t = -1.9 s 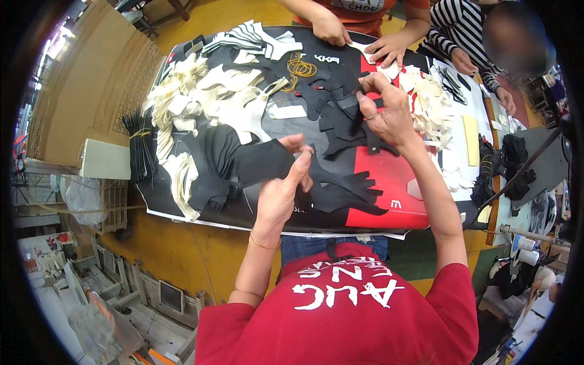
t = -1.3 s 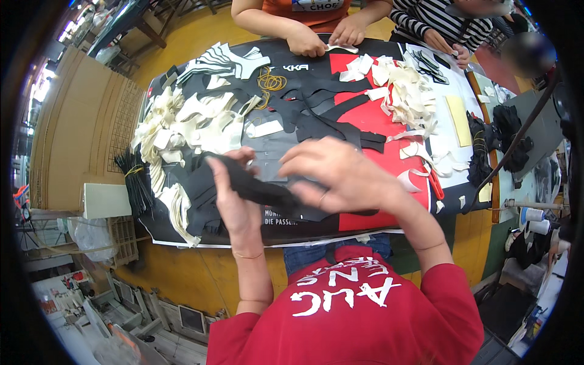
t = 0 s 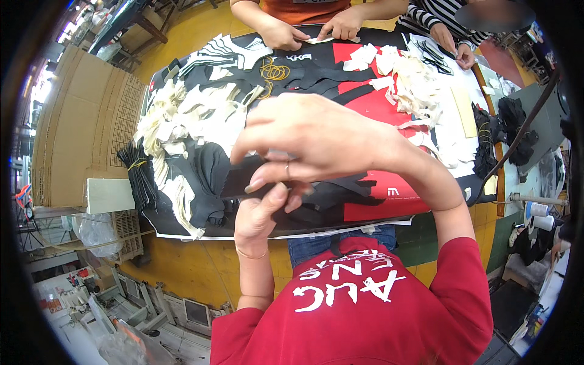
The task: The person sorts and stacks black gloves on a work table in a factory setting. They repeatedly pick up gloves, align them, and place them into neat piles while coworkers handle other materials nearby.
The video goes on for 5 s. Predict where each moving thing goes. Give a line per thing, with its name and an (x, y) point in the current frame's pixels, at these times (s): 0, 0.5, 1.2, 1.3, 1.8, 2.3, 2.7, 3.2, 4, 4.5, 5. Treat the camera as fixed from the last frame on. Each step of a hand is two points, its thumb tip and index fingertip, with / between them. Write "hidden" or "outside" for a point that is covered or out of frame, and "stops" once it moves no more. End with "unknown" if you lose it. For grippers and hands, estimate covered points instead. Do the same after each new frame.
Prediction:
thick stack of black fabric pieces: (254, 175) (220, 196) (291, 133) (288, 132) (205, 177) (230, 175) (267, 159) (281, 81) (183, 125) (229, 173) (223, 195)
black fabric piece: (333, 128) (331, 129) (359, 74) (372, 61) (315, 173) (315, 173) hidden hidden hidden hidden hidden
black fabric piece: hidden hidden hidden hidden (319, 112) (320, 103) (309, 104) (300, 73) hidden hidden hidden
black fabric piece: hidden hidden (351, 130) (351, 130) (351, 130) (351, 130) (351, 130) (351, 130) (365, 109) (383, 112) (376, 116)
left hand: (280, 186)/(292, 169) (214, 178)/(244, 177) (302, 111)/(313, 118) (294, 109)/(309, 116) (189, 166)/(220, 154) (247, 162)/(257, 153) (299, 152)/(291, 130) (300, 56)/(316, 63) (144, 103)/(166, 85) (206, 161)/(222, 136) (202, 179)/(224, 154)
right hand: (264, 168)/(255, 146) (341, 136)/(339, 120) (367, 77)/(362, 82) (379, 74)/(375, 72) (329, 157)/(337, 137) (337, 106)/(346, 102) (323, 102)/(325, 98) (326, 85)/(328, 61) (355, 96)/(364, 68) (393, 113)/(425, 87) (365, 111)/(371, 103)

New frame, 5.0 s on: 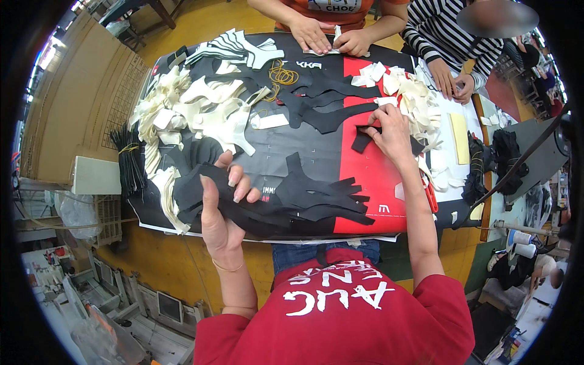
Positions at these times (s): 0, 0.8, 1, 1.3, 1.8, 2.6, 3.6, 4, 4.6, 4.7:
thick stack of black fabric pieces: (222, 193) (157, 261) (158, 261) (196, 232) (244, 208) (275, 194) (223, 214) (226, 211) (304, 137) (319, 130)
black fabric piece: (376, 133) (211, 184) (182, 167) (231, 174) stops
black fabric piece: (330, 119) (330, 119) (330, 119) (330, 119) (329, 122) (310, 186) (327, 140) (298, 177) hidden hidden
left hand: (202, 174)/(227, 152) (120, 254)/(120, 240) (123, 251)/(124, 240) (184, 219)/(188, 206) (253, 198)/(262, 191) (306, 209)/(301, 171) (226, 215)/(232, 184) (253, 211)/(250, 184) (330, 119)/(330, 111) (325, 121)/(323, 112)
right hand: (366, 127)/(373, 120) (224, 179)/(225, 155) (187, 173)/(189, 144) (286, 128)/(291, 110) (327, 137)/(337, 122) (317, 187)/(316, 174) (331, 151)/(340, 143) (309, 193)/(318, 153) (331, 182)/(328, 153) (342, 165)/(342, 150)

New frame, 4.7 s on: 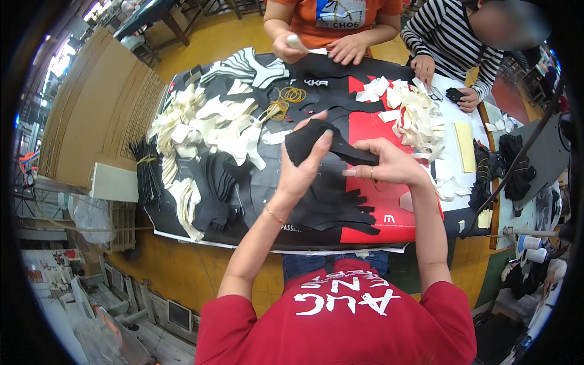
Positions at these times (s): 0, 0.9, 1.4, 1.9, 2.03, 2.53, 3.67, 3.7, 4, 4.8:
fanned pile of black fabric pieces: (333, 206) (333, 206) (329, 210) (301, 216) (290, 225) (284, 229) (327, 171) (328, 170) (330, 166) (326, 172)
left hand: (328, 135)/(327, 127) (300, 203)/(287, 177) (319, 231)/(312, 204) (315, 253)/(295, 241) (308, 249)/(290, 242) (299, 245)/(285, 231) (313, 180)/(318, 152) (313, 178)/(319, 150) (314, 178)/(318, 145) (359, 226)/(365, 206)
right hand: (346, 176)/(347, 163) (340, 185)/(344, 172) (339, 194)/(342, 187) (321, 225)/(326, 203) (310, 238)/(315, 216) (311, 243)/(302, 237) (336, 144)/(331, 133) (337, 142)/(333, 132) (387, 158)/(392, 145) (422, 179)/(430, 168)

